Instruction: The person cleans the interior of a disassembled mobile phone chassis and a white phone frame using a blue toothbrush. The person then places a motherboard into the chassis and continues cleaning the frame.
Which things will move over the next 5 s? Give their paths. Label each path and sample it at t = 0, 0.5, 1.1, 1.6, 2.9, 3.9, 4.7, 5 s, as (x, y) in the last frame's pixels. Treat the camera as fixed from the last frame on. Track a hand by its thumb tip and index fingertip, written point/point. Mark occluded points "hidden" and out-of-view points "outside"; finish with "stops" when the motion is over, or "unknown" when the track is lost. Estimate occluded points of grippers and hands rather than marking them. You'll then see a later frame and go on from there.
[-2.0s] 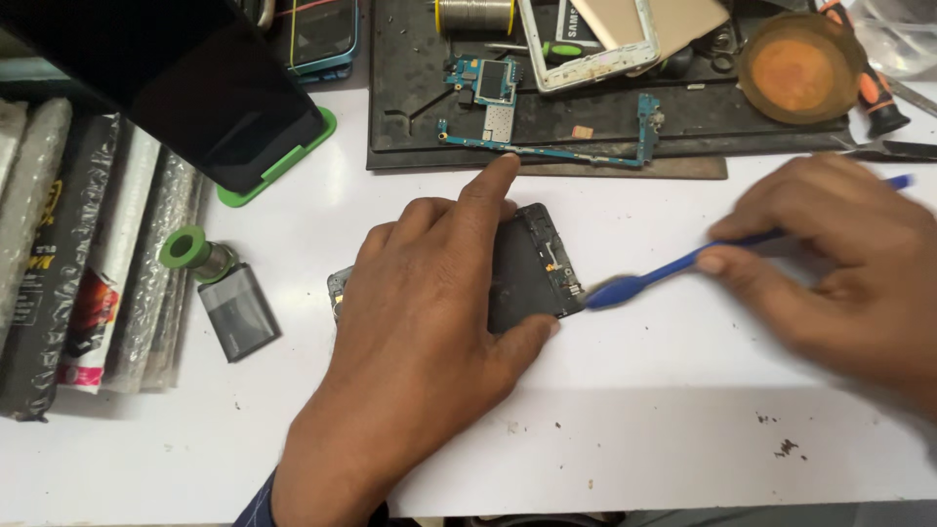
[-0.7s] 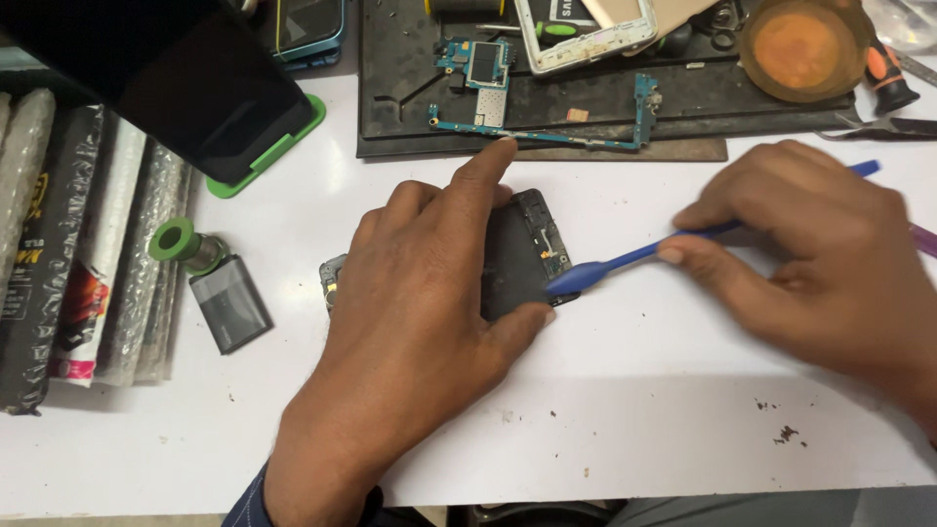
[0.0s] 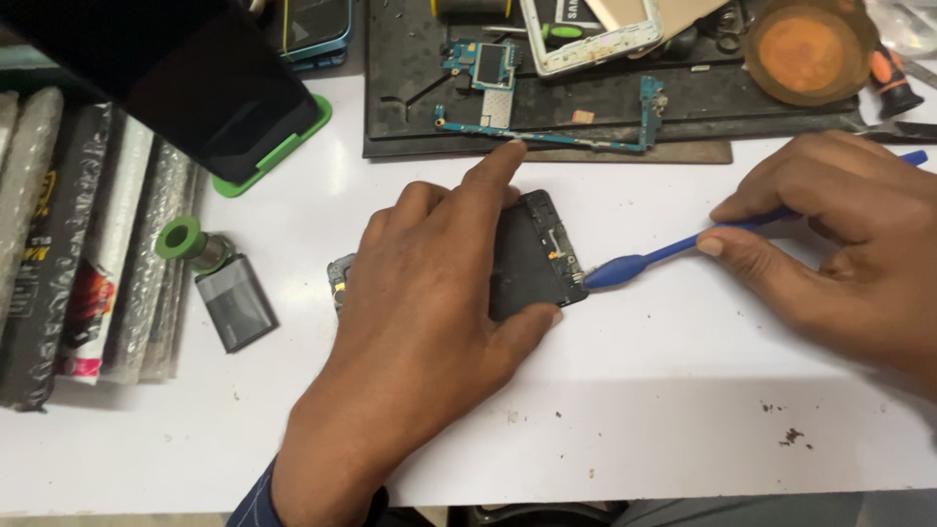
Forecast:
blue toothbrush: (744, 224) (721, 229) (732, 210) (779, 168) (791, 162) stops
black phone chassis: (460, 268) (457, 269) (465, 275) (485, 293) (492, 300) stops
blue phone motherboard: (493, 89) (493, 89) (493, 89) (493, 89) (447, 76) (460, 6) (477, 0) (454, 8)
left hand: (540, 324)/(501, 154) (546, 327)/(507, 148) (547, 340)/(523, 160) (569, 365)/(555, 164) (405, 122)/(389, 72) (312, 14)/(348, 44) (376, 38)/(392, 69) (365, 40)/(375, 64)
right hand: (697, 242)/(723, 227) (685, 251)/(712, 229) (690, 226)/(718, 210) (749, 182)/(773, 178) (524, 146)/(530, 123) (590, 5)/(610, 22) (599, 48)/(581, 50) (570, 64)/(563, 37)

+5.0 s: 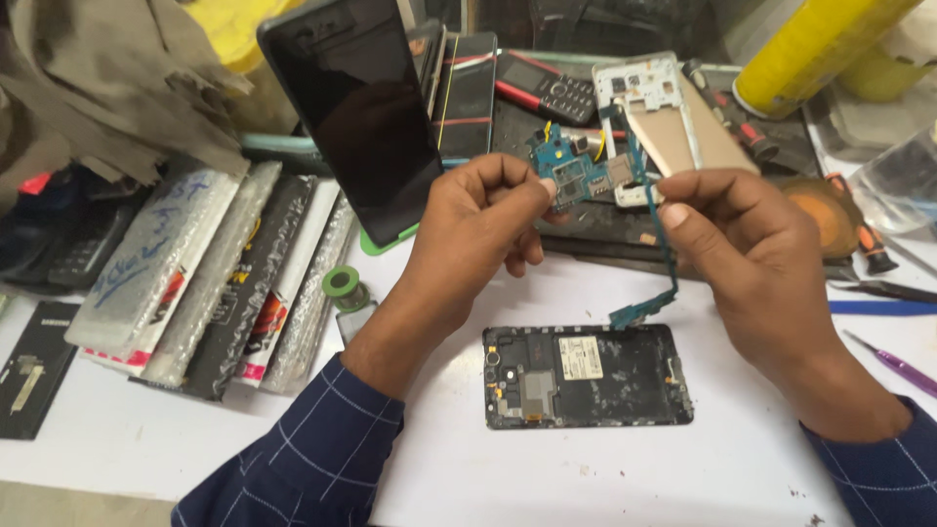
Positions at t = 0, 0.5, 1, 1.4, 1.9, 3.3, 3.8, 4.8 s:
blue phone motherboard: (605, 174) (615, 204) (614, 223) (570, 318) (548, 360) (540, 367) (538, 361) (534, 370)
left hand: (546, 187)/(544, 200) (584, 243)/(590, 230) (592, 270)/(594, 250) (470, 137)/(499, 172) (499, 143)/(500, 178) (539, 173)/(513, 213) (540, 176)/(516, 215) (542, 214)/(521, 204)
right hand: (675, 216)/(667, 195) (623, 267)/(673, 188) (619, 283)/(661, 189) (610, 359)/(608, 259) (588, 409)/(569, 311) (577, 387)/(559, 319) (580, 326)/(568, 310) (573, 364)/(563, 322)

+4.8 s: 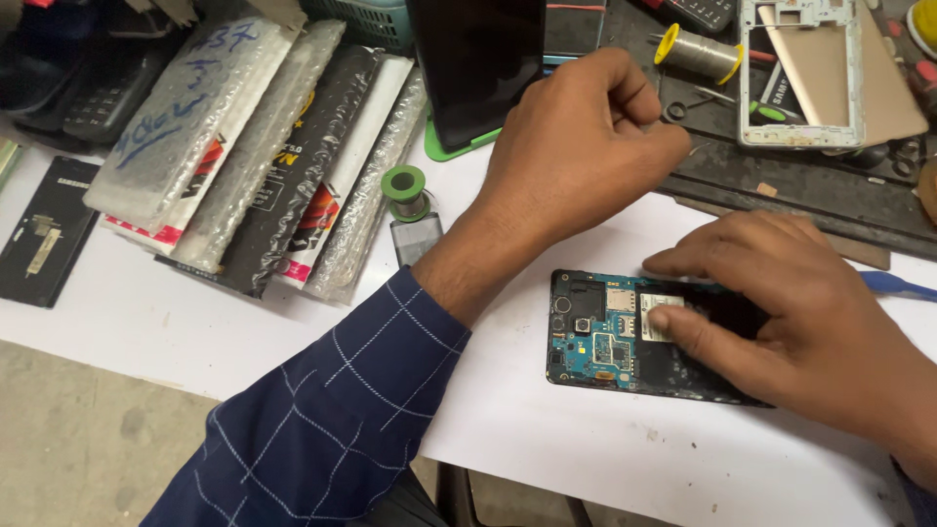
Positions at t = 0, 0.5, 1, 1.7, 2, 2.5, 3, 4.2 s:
black phone chassis: (662, 337) (655, 340) (640, 341) (642, 343) (642, 345) (649, 341) (650, 338) (655, 346)
blue phone motherboard: (615, 326) (608, 329) (597, 329) (592, 347) (591, 350) (595, 350) (594, 347) (600, 351)
left hand: (670, 141)/(640, 126) (658, 155)/(635, 136) (642, 173)/(622, 147) (674, 295)/(676, 261) (666, 306)/(666, 281) (663, 299)/(665, 289) (657, 295)/(660, 282) (633, 285)/(642, 291)
right hand: (666, 328)/(659, 277) (632, 367)/(636, 284) (610, 370)/(621, 289) (754, 319)/(750, 288) (728, 344)/(743, 297) (739, 327)/(751, 298) (749, 314)/(739, 284) (743, 318)/(736, 283)

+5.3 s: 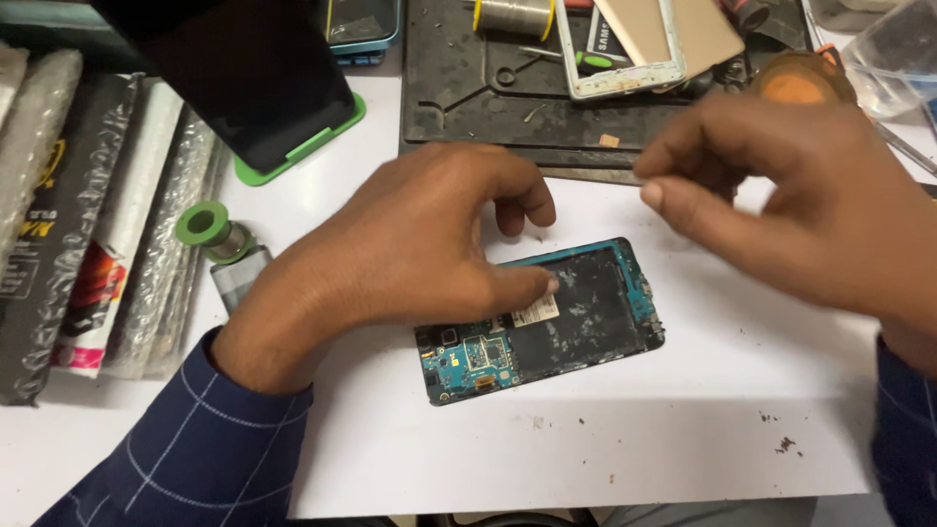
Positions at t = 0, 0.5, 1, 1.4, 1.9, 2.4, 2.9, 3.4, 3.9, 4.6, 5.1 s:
black phone chassis: (537, 321) (518, 319) (508, 324) (511, 325) (514, 325) (513, 327) (518, 322) (567, 284) (581, 325) (570, 342) (569, 343)
blue phone motherboard: (480, 346) (480, 346) (498, 354) (504, 355) (513, 354) (519, 347) (545, 295) stops
left hand: (531, 290)/(529, 226) (553, 325)/(544, 246) (540, 300)/(540, 257) (539, 303)/(539, 260) (535, 300)/(538, 259) (539, 297)/(548, 230) (490, 111)/(482, 61) (500, 251)/(497, 192) (489, 258)/(502, 203) (532, 264)/(534, 219) (526, 263)/(528, 222)
right hand: (662, 205)/(659, 178) (692, 340)/(671, 308) (700, 330)/(659, 307) (695, 332)/(655, 305) (697, 339)/(657, 306) (704, 336)/(668, 309) (576, 381)/(546, 246) (579, 347)/(569, 208) (602, 301)/(605, 244) (604, 271)/(604, 215) (602, 272)/(602, 225)

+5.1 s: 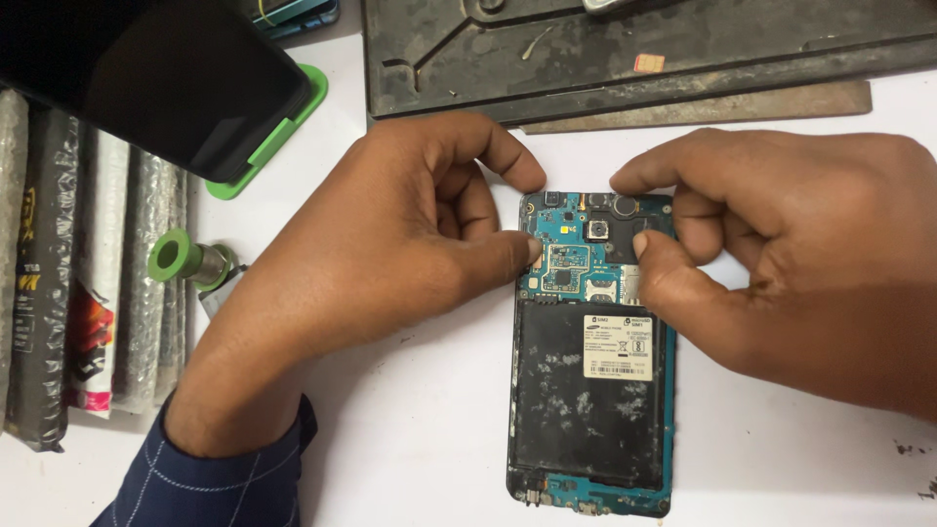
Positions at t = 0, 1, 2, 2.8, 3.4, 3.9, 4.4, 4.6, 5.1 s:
black phone chassis: (594, 351) (595, 351) (596, 351) (628, 289) (602, 294) (561, 307) (564, 305) (579, 304) (581, 302)
left hand: (523, 259)/(528, 200) (539, 264)/(536, 192) (538, 272)/(531, 200) (498, 150)/(439, 160) (455, 137)/(451, 125) (439, 268)/(440, 219) (456, 290)/(440, 222) (456, 290)/(444, 218) (457, 288)/(454, 206)
right hand: (640, 251)/(640, 186) (636, 255)/(636, 185) (662, 246)/(651, 176) (641, 261)/(637, 113) (640, 367)/(565, 216) (640, 332)/(611, 187) (640, 319)/(603, 189) (609, 382)/(549, 268) (577, 408)/(520, 306)

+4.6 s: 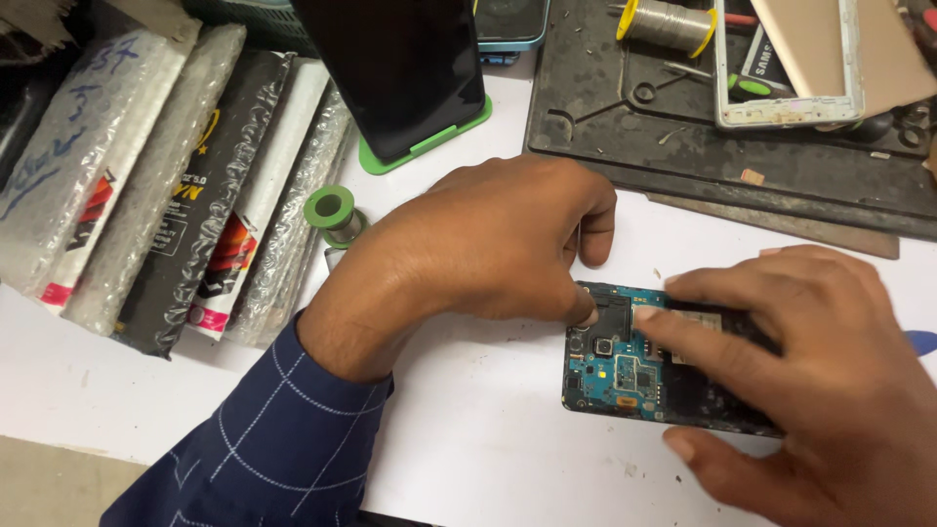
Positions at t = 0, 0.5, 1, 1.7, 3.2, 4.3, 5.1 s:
black phone chassis: (694, 359) (695, 359) (690, 357) (692, 363) (704, 372) (708, 378) (693, 360)
white phone frame: (788, 44) (788, 44) (788, 44) (788, 44) (788, 44) (788, 44) outside
left hand: (576, 322)/(574, 260) (576, 321)/(583, 253) (578, 320)/(570, 260) (595, 287)/(573, 257) (596, 300)/(569, 254) (652, 224)/(616, 214) (677, 432)/(727, 274)
right hand: (678, 434)/(654, 324) (643, 451)/(615, 351) (642, 452)/(607, 352) (729, 343)/(678, 295) (788, 335)/(756, 324) (856, 202)/(856, 157) outside

